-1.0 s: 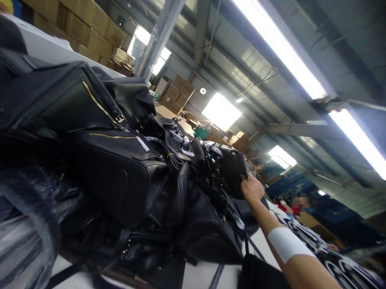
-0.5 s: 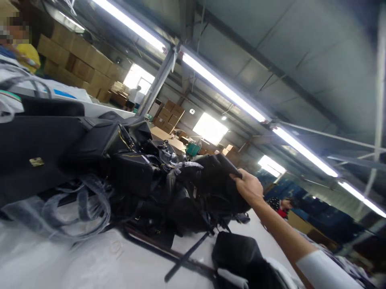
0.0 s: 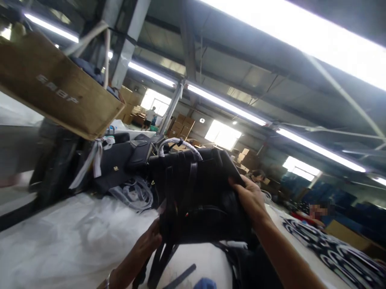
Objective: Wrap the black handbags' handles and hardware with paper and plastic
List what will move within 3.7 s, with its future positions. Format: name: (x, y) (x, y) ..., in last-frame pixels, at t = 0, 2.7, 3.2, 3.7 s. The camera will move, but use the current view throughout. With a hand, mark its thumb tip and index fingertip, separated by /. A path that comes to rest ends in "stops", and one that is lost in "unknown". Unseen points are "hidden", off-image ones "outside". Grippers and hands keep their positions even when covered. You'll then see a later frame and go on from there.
black leather backpack with gold zipper: (202, 198) outside outside outside
right hand: (230, 180)/(227, 178) outside outside outside

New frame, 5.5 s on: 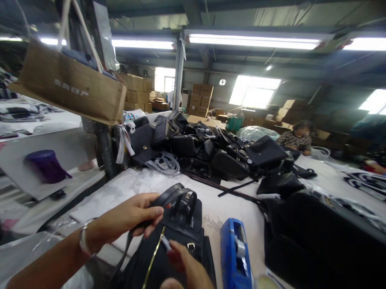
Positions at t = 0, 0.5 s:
left hand: (168, 210)/(168, 212) (178, 193)/(182, 197)
right hand: outside/(166, 236) (190, 197)/(184, 203)

